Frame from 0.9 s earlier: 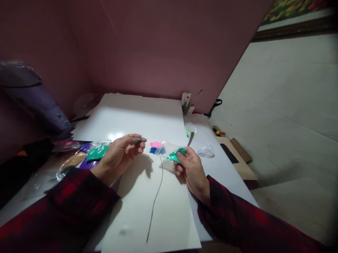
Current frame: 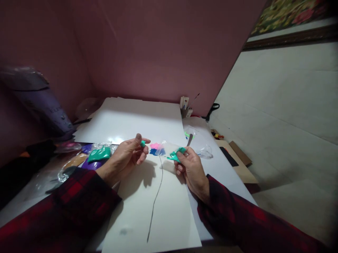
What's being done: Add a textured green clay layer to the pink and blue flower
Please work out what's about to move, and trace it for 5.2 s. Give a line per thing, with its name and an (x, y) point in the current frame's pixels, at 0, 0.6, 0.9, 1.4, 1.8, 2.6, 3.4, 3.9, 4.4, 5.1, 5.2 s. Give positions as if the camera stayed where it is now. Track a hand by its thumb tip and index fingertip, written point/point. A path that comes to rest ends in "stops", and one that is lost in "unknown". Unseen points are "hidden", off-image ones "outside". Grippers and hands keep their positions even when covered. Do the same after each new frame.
small clear zip bag with green clay: (171, 153) (173, 152) (172, 152) (172, 152) (172, 152) (170, 153) (170, 152) (175, 146) (168, 143) stops
left hand: (144, 135)/(149, 143) (148, 141)/(152, 142) (147, 143)/(151, 139) (146, 144)/(151, 140) (146, 144)/(146, 146) (147, 143)/(150, 142) (147, 144)/(149, 141) (147, 140)/(142, 146) (147, 143)/(144, 145) (149, 147)/(145, 145) (147, 142)/(143, 148)
right hand: (176, 151)/(180, 154) (177, 150)/(181, 153) (177, 151)/(181, 153) (176, 151)/(181, 154) (177, 151)/(181, 154) (175, 152)/(180, 154) (175, 153)/(180, 155) (180, 146)/(185, 148) (172, 142)/(177, 145) (175, 141)/(179, 144) (175, 142)/(179, 145)

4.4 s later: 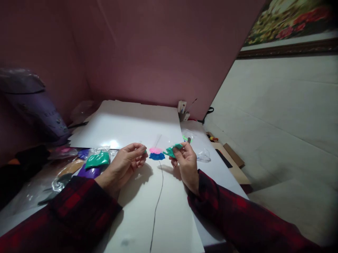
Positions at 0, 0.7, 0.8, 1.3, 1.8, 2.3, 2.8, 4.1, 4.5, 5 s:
small clear zip bag with green clay: (168, 148) (170, 147) (170, 147) (171, 147) (171, 147) (171, 147) (170, 147) (165, 155) stops
left hand: (148, 148)/(144, 150) (150, 153)/(145, 150) (148, 147)/(144, 153) (149, 148)/(147, 150) (151, 152)/(146, 147) (151, 150)/(146, 152) (151, 154)/(151, 152) (155, 156)/(151, 159) stops
right hand: (173, 147)/(177, 150) (176, 146)/(179, 149) (176, 146)/(179, 149) (176, 147)/(179, 150) (178, 146)/(179, 149) (178, 146)/(178, 150) (178, 146)/(177, 150) (171, 152)/(173, 156) stops

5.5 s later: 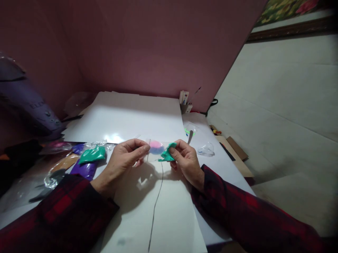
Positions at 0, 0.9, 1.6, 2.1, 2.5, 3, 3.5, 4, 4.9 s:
small clear zip bag with green clay: (162, 151) (161, 153) (165, 147) (166, 146) (162, 151) (161, 154) (79, 127) (65, 144) (65, 144)
left hand: (150, 146)/(148, 151) (150, 145)/(149, 150) (154, 150)/(150, 155) (155, 151)/(150, 158) (152, 149)/(148, 153) (150, 146)/(149, 149) (53, 116)/(53, 121) (148, 131)/(146, 132) (166, 154)/(161, 155)

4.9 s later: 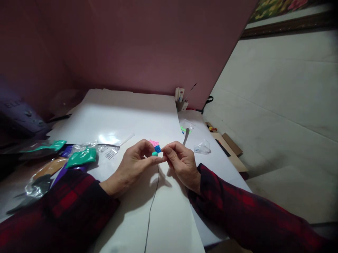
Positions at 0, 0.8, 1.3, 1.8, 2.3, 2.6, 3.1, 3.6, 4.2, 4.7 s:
left hand: (160, 154)/(155, 156) (146, 140)/(145, 145) (153, 146)/(155, 149) (157, 152)/(157, 147) (159, 155)/(158, 149) (158, 153)/(160, 148) (160, 156)/(157, 152) (158, 153)/(159, 155) (160, 157)/(159, 151) (160, 157)/(158, 154)

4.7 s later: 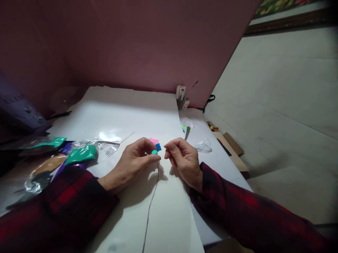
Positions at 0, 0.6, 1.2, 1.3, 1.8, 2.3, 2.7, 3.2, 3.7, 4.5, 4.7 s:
small piece of green clay: (154, 153) (156, 149) (155, 151) (154, 151) (150, 153) (145, 155) (156, 149) (149, 147) (151, 150) hidden hidden
left hand: (160, 155)/(158, 152) (158, 149)/(160, 148) (160, 152)/(160, 152) (159, 152)/(161, 152) (159, 153)/(163, 154) (149, 154)/(151, 157) (156, 146)/(157, 149) (156, 150)/(159, 144) (154, 142)/(153, 154) (160, 152)/(162, 153) (156, 154)/(162, 154)
right hand: (170, 145)/(166, 149) (170, 143)/(170, 150) (167, 143)/(167, 149) (166, 144)/(166, 150) (162, 149)/(162, 155) (160, 156)/(154, 155) (165, 147)/(160, 150) (169, 144)/(164, 147) (169, 144)/(165, 146) (165, 148)/(160, 152) (163, 151)/(159, 154)

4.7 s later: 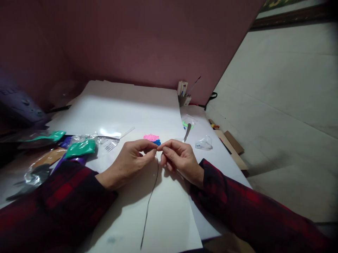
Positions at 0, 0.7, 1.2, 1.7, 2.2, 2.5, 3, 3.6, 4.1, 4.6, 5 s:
small piece of green clay: hidden hidden (145, 153) (150, 141) (151, 143) (147, 138) (142, 138) (152, 143) (156, 147) (153, 147) (153, 146)
left hand: (156, 150)/(161, 150) (149, 155)/(152, 161) (148, 154)/(151, 159) (156, 145)/(157, 138) (156, 144)/(157, 142) (152, 139)/(153, 139) (150, 138)/(146, 136) (156, 142)/(157, 141) (156, 146)/(161, 143) (158, 149)/(159, 144) (160, 148)/(158, 145)
right hand: (163, 147)/(159, 150) (161, 154)/(157, 157) (162, 156)/(154, 153) (168, 144)/(162, 145) (168, 145)/(161, 144) (169, 143)/(163, 143) (170, 142)/(164, 142) (170, 142)/(164, 142) (170, 142)/(164, 142) (173, 138)/(168, 141) (157, 157)/(157, 149)

